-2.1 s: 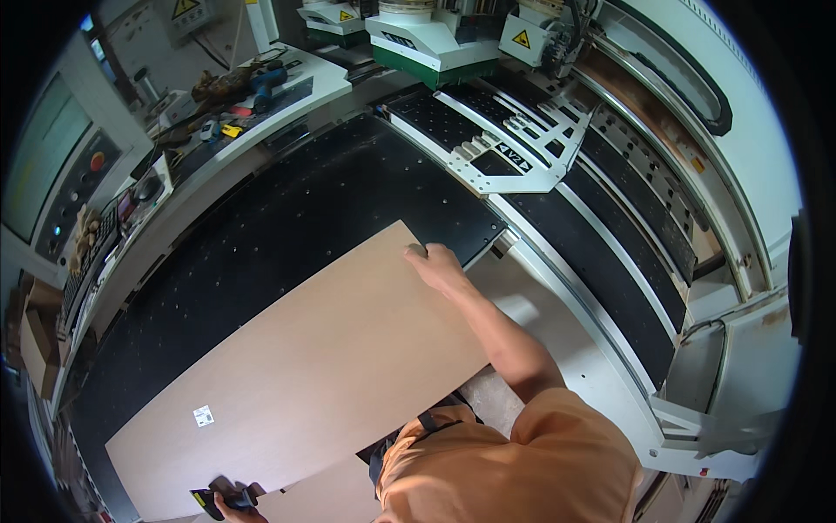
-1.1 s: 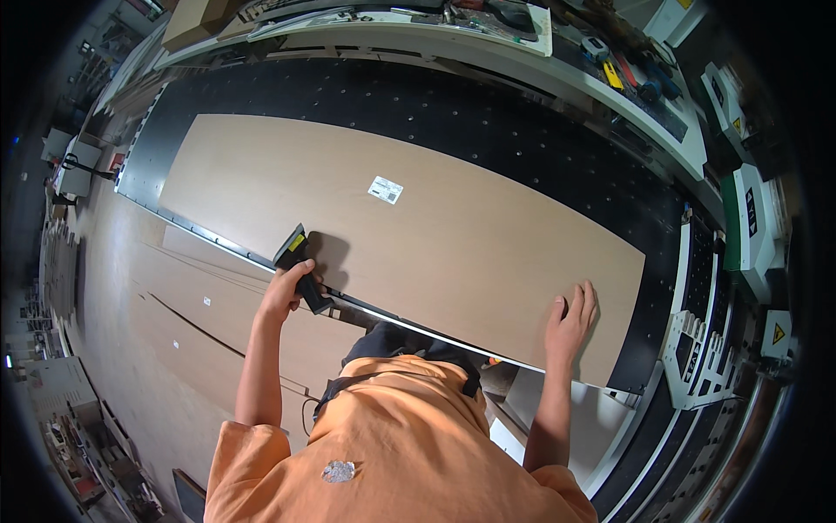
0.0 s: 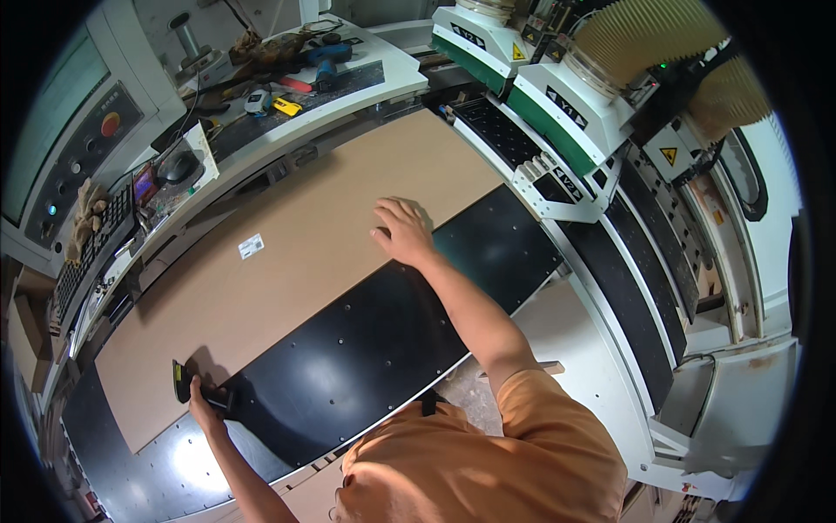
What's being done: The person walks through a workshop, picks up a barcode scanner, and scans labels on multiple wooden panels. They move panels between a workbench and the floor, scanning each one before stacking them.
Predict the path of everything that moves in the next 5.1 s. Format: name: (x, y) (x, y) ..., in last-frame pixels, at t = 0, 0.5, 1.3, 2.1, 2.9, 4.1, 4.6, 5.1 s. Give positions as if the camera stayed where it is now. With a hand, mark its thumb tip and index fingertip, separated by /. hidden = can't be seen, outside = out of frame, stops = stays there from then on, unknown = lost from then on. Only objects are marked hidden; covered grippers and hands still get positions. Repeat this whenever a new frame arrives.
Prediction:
long wooden panel with white label: (281, 261) (314, 217) (275, 243) (286, 230) (325, 213) stops
black handheld barcode scanner: (193, 386) (217, 338) (243, 318) (260, 342) outside outside (385, 463) (310, 440)
yellow air blow gun with hose: (443, 374) (443, 374) (443, 374) (443, 374) (443, 374) (443, 374) (480, 349) (553, 396)
left hand: (194, 375)/(204, 382) (219, 326)/(229, 335) (249, 309)/(255, 317) (279, 339)/(282, 337) outside outside (405, 473)/(385, 469) (334, 446)/(320, 435)
right hand: (375, 231)/(380, 210) (416, 184)/(419, 171) (431, 177)/(432, 173) (436, 188)/(439, 182) (401, 421)/(394, 405) (443, 354)/(445, 334) (462, 315)/(458, 319) (566, 344)/(547, 347)

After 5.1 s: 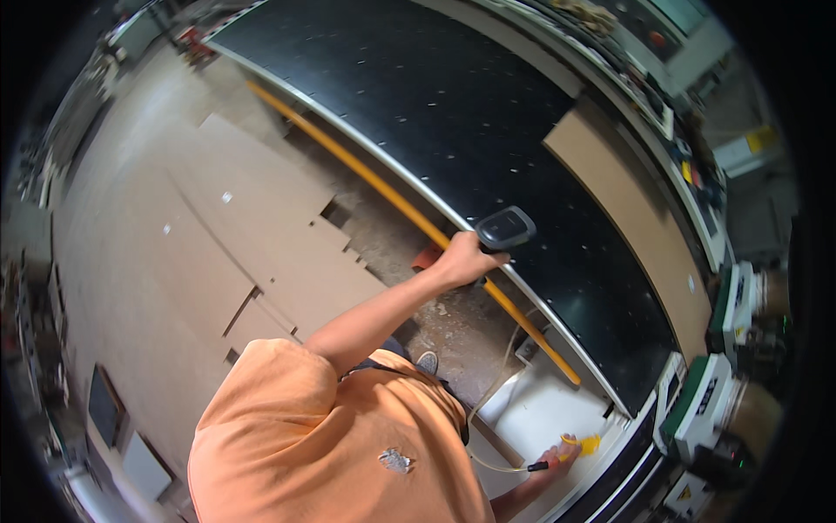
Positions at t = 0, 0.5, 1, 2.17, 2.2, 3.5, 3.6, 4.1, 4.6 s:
black handheld barcode scanner: (500, 234) (514, 204) (508, 201) (494, 187) (495, 186) (511, 202) (510, 199) (503, 197) (500, 194)
yellow air blow gun with hose: (580, 446) (536, 419) (552, 399) (588, 489) (591, 482) (512, 433) (519, 412) (588, 438) (589, 444)
left hand: (504, 259)/(502, 244) (515, 220)/(507, 226) (511, 217)/(505, 221) (497, 197)/(489, 201) (498, 197)/(490, 201) (516, 217)/(501, 218) (512, 216)/(504, 219) (506, 211)/(499, 217) (503, 206)/(496, 211)
right hand: (579, 451)/(568, 437) (529, 431)/(496, 416) (530, 398)/(507, 399) (558, 479)/(549, 464) (560, 474)/(550, 459) (509, 414)/(476, 400) (506, 403)/(481, 398) (552, 430)/(535, 415) (555, 429)/(536, 417)

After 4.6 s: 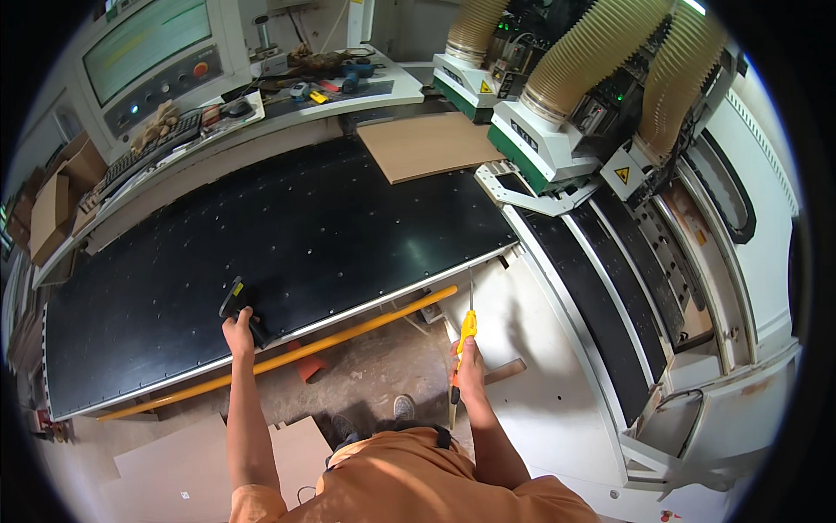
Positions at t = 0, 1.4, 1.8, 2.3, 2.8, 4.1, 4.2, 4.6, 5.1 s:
yellow air blow gun with hose: (468, 331) (564, 315) (603, 250) (656, 146) (633, 174) (563, 373) (574, 376) (491, 333) (391, 400)
right hand: (469, 340)/(452, 353) (568, 325)/(545, 322) (605, 251)/(578, 264) (663, 140)/(640, 156) (633, 167)/(613, 185) (559, 375)/(541, 372) (569, 375)/(550, 370) (502, 339)/(476, 350) (400, 397)/(389, 419)

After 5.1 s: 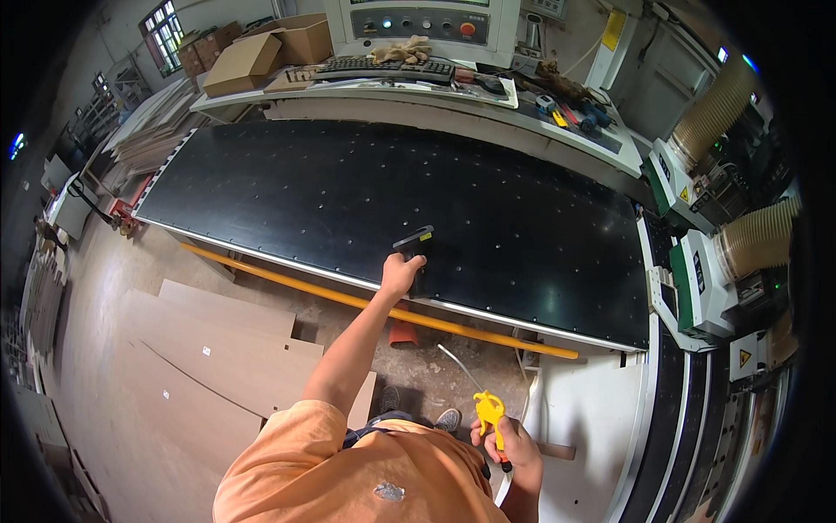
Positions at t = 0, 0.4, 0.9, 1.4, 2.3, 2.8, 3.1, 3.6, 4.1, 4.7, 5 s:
black handheld barcode scanner: (413, 246) (412, 247) (410, 247) (414, 248) (395, 239) (421, 247) (468, 275) (480, 272) (488, 270) (484, 273) (492, 270)
yellow air blow gun with hose: (490, 412) (484, 422) (541, 381) (464, 378) (617, 307) (642, 358) (637, 314) (647, 302) (649, 294) (675, 282) (677, 284)
left hand: (420, 259)/(415, 266) (421, 258)/(415, 267) (419, 258)/(417, 266) (422, 261)/(418, 267) (397, 247)/(396, 255) (422, 259)/(418, 261) (464, 288)/(450, 281) (479, 286)/(462, 279) (486, 283)/(470, 277) (482, 286)/(467, 280) (492, 282)/(477, 278)
right hand: (502, 414)/(472, 426) (499, 426)/(473, 438) (548, 388)/(527, 399) (475, 384)/(459, 398) (617, 310)/(598, 316) (643, 346)/(627, 348) (633, 310)/(620, 324) (641, 296)/(637, 315) (643, 287)/(640, 306) (672, 276)/(667, 296) (674, 278)/(670, 297)

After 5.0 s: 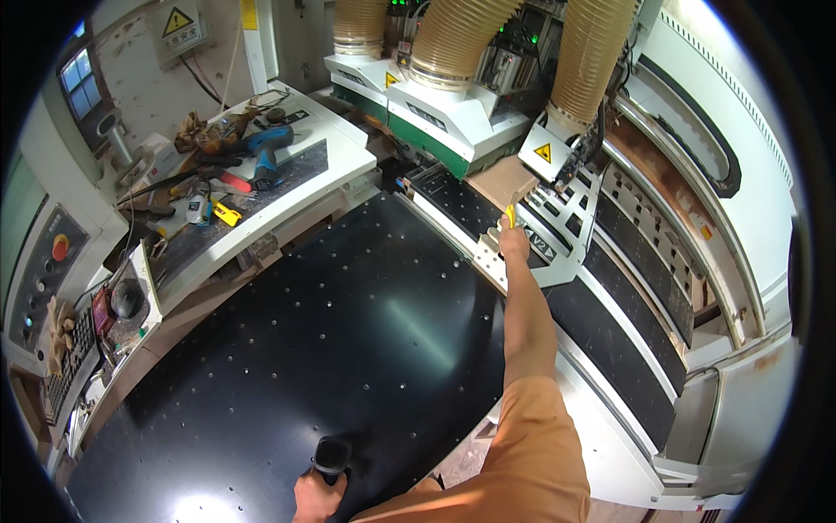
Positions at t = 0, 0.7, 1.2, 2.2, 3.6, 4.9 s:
black handheld barcode scanner: (330, 458) (358, 440) (361, 436) (362, 436) (352, 433) (293, 429)
yellow air blow gun with hose: (511, 216) (502, 228) (504, 225) (503, 226) (436, 442) (456, 457)
left hand: (344, 474)/(330, 478) (369, 460)/(349, 459) (370, 455)/(351, 452) (370, 454)/(352, 451) (360, 455)/(340, 455) (312, 435)/(310, 424)
right hand: (504, 216)/(513, 232) (490, 232)/(503, 242) (493, 230)/(508, 237) (493, 231)/(508, 237) (454, 438)/(448, 449) (463, 465)/(462, 462)

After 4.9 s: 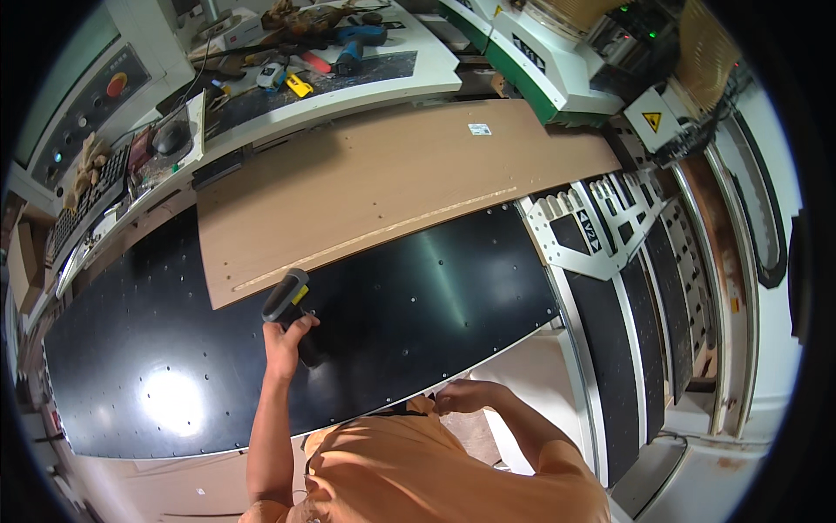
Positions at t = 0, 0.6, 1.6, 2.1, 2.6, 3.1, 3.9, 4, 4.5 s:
long wooden panel with white label: (392, 183) (316, 206) (236, 291) (194, 387) (135, 444) (106, 429) (105, 422) stops
black handheld barcode scanner: (290, 307) (235, 274) (216, 341) (184, 424) (285, 509) outside outside outside (340, 503)
left hand: (307, 319)/(309, 308) (245, 271)/(251, 275) (223, 338)/(228, 340) (193, 422)/(198, 422) (292, 508)/(298, 506) outside outside outside (343, 507)/(342, 496)
right hand: (437, 408)/(436, 406) (507, 185)/(518, 173) (495, 227)/(512, 220) (433, 307)/(437, 280) (260, 453)/(225, 443) (173, 436)/(151, 424) (266, 498)/(267, 487) (265, 497)/(269, 489) (291, 452)/(299, 448)

